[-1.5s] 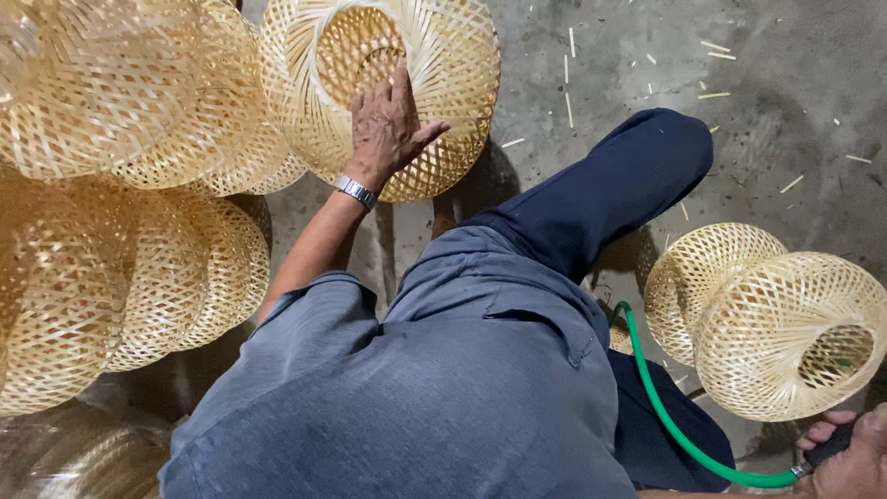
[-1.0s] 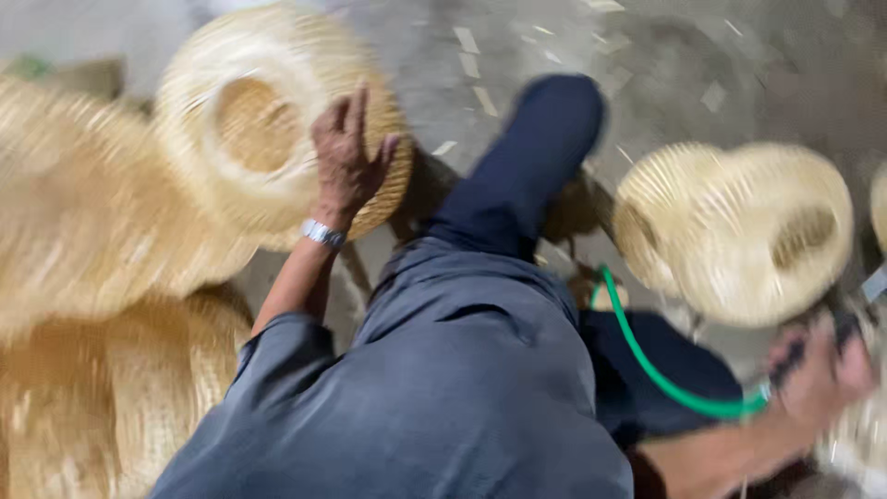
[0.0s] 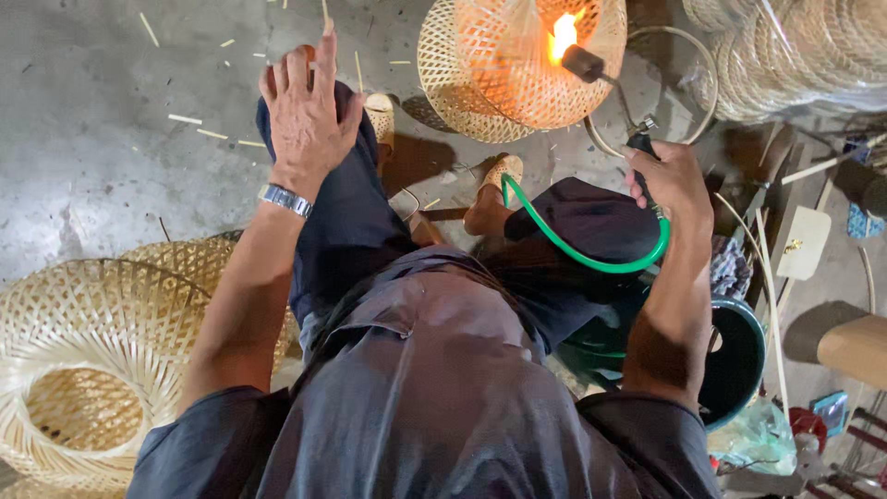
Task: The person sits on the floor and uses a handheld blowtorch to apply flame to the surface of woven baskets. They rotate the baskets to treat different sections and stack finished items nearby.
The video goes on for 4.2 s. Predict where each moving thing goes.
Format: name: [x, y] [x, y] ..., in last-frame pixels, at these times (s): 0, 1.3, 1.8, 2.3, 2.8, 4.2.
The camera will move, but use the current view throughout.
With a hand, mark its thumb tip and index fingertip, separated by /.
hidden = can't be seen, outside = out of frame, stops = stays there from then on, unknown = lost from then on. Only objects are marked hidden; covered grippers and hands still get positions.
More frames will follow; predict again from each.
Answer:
blowtorch with green hose: [636, 133] [689, 71] [694, 45] outside outside [571, 49]
left hand: [359, 101]/[321, 37] [355, 89]/[324, 16] [360, 86]/[328, 18] [362, 89]/[330, 23] [367, 87]/[328, 22] [351, 83]/[315, 11]
right hand: [626, 152]/[627, 168] [675, 88]/[678, 105] [677, 60]/[688, 80] [672, 12]/[689, 29] outside/[669, 12] [567, 79]/[588, 76]

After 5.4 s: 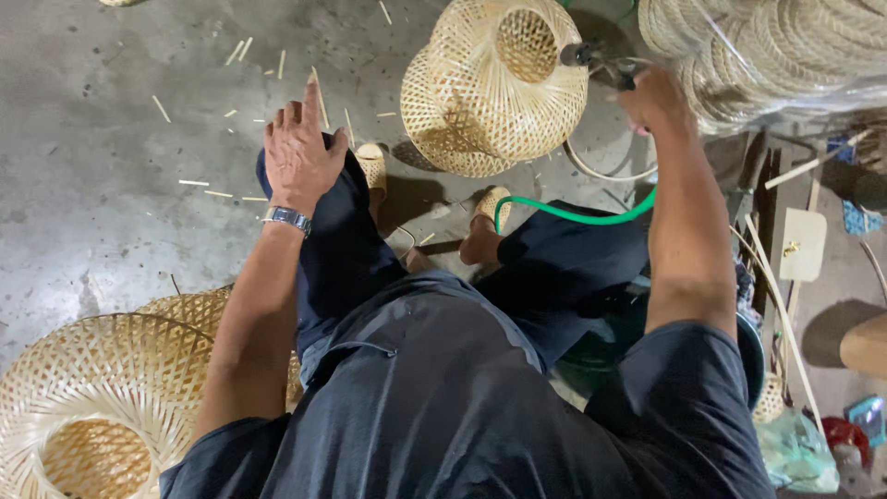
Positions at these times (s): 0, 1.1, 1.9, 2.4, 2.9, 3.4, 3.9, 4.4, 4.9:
blowtorch with green hose: [624, 76] [642, 107] [629, 99] [628, 104] [630, 103] [632, 104] [687, 110] [602, 105] [540, 124]
round woven bamboo basket: [507, 76] [515, 69] [500, 76] [500, 78] [513, 76] [500, 87] [527, 30] outside outside
left hand: [342, 136]/[309, 79] [492, 87]/[471, 19] [498, 101]/[485, 27] [493, 101]/[480, 35] [513, 79]/[505, 35] [541, 116]/[537, 85] [516, 46]/[507, 51] outside outside
right hand: [617, 98]/[635, 118] [632, 128]/[617, 136] [616, 122]/[605, 132] [614, 126]/[605, 136] [618, 124]/[606, 134] [619, 125]/[609, 128] [668, 130]/[653, 131] [592, 136]/[586, 120] [530, 154]/[526, 157]

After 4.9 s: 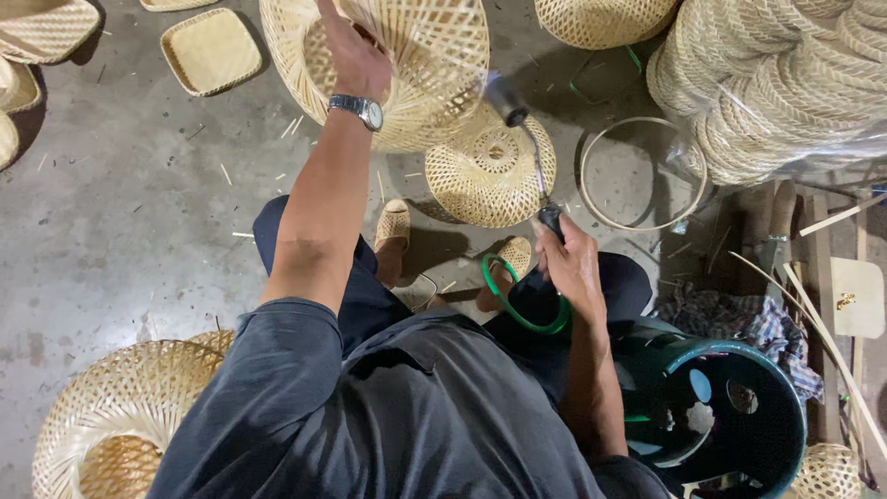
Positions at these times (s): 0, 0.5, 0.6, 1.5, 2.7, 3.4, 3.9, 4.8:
blowtorch with green hose: [546, 202] [525, 208] [535, 202] [539, 208] [540, 207] [529, 210] [539, 205] [540, 200]
round woven bamboo basket: [377, 50] [359, 81] [359, 91] [375, 104] [383, 108] [383, 114] [367, 90] [356, 83]
left hand: [328, 10]/[336, 11] [309, 34]/[332, 49] [311, 41]/[331, 48] [320, 64]/[358, 76] [334, 72]/[371, 86] [338, 77]/[368, 86] [338, 73]/[352, 80] [340, 81]/[349, 93]

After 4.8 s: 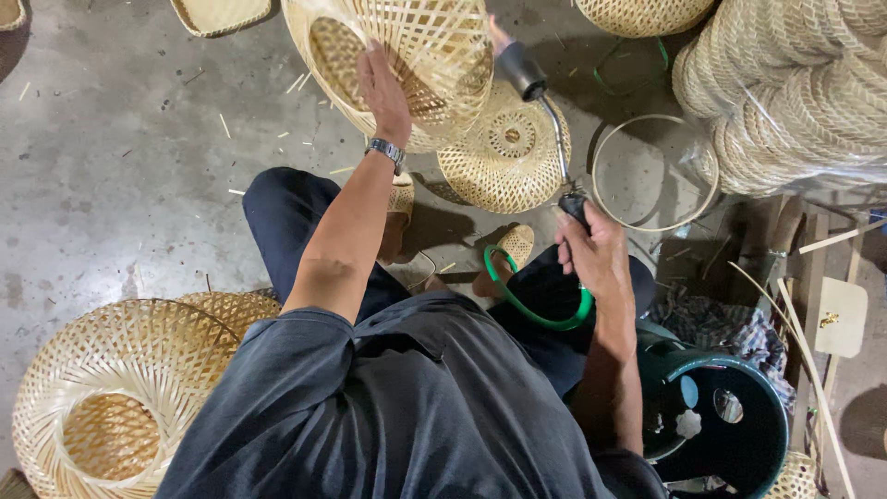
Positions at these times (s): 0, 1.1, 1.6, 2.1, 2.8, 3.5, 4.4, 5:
blowtorch with green hose: [570, 190] [681, 120] [803, 106] [810, 137] [712, 182] [689, 157] [722, 136] [738, 98]
round woven bamboo basket: [389, 53] [355, 10] [410, 71] [369, 50] outside [340, 1] [389, 29] [422, 43]
left hand: [374, 49]/[380, 62] [392, 108]/[366, 59] [332, 90]/outside [296, 74]/[335, 26] [340, 40]/[352, 1] [313, 37]/[344, 3] [305, 44]/[347, 22] [313, 48]/[354, 30]
right hand: [559, 221]/[556, 223] [682, 167]/[673, 171] [816, 140]/[796, 145] [829, 166]/[805, 174] [728, 209]/[715, 225] [702, 191]/[697, 213] [736, 162]/[719, 173] [758, 127]/[737, 148]

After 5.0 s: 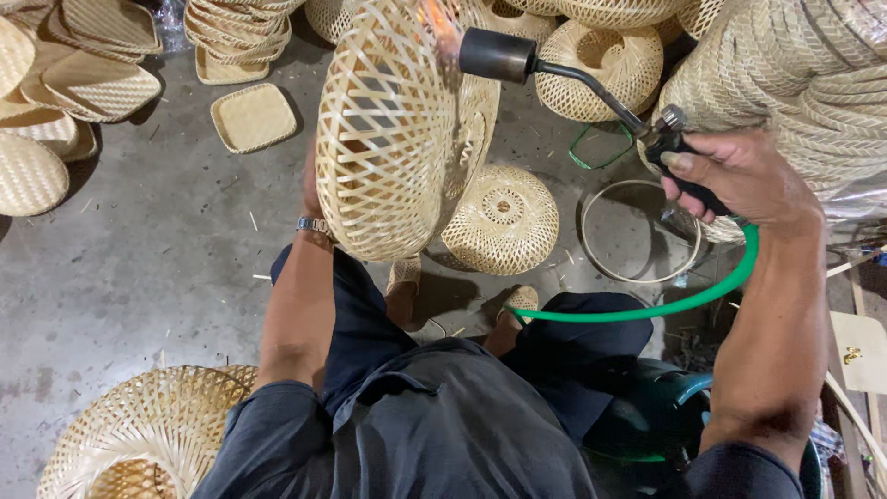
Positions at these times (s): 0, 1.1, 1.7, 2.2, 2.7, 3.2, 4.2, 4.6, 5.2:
blowtorch with green hose: [654, 137] [626, 169] [595, 195] [626, 223] [725, 179] [619, 219] [626, 190] [584, 252] [575, 222]
round woven bamboo basket: [405, 122] [407, 124] [386, 133] [366, 110] [386, 112] [364, 112] [331, 135] [337, 119] [346, 130]
left hand: [318, 133]/[350, 117] [343, 130]/[353, 108] [323, 135]/[331, 111] [293, 139]/[310, 110] [288, 151]/[324, 133] [295, 150]/[329, 130] [293, 152]/[324, 134] [283, 145]/[308, 126] [281, 148]/[293, 126]
right hand: [674, 157]/[664, 176] [637, 193]/[635, 216] [609, 227]/[611, 245] [642, 247]/[639, 257] [725, 205]/[713, 224] [639, 244]/[637, 255] [631, 215]/[631, 228] [600, 271]/[603, 285] [586, 243]/[583, 252]

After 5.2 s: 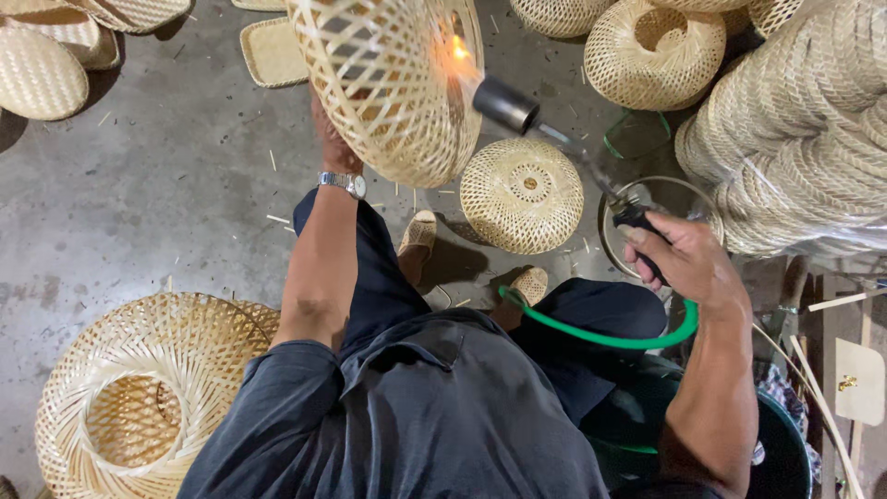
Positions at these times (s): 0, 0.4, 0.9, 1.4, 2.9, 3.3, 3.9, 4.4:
blowtorch with green hose: [621, 207] [630, 200] [688, 156] [712, 133] [653, 185] [611, 184] [611, 174] [612, 166]
round woven bamboo basket: [391, 72] [406, 75] [449, 81] [447, 102] hidden hidden [81, 433] [46, 467]
left hand: [321, 80]/[336, 59] [340, 89]/[351, 70] [376, 64]/[397, 49] [367, 96]/[397, 90] unknown
right hand: [629, 231]/[623, 240] [639, 222]/[637, 240] [690, 191]/[681, 204] [717, 157]/[704, 169] [652, 174]/[654, 189] [615, 181]/[616, 191] stops

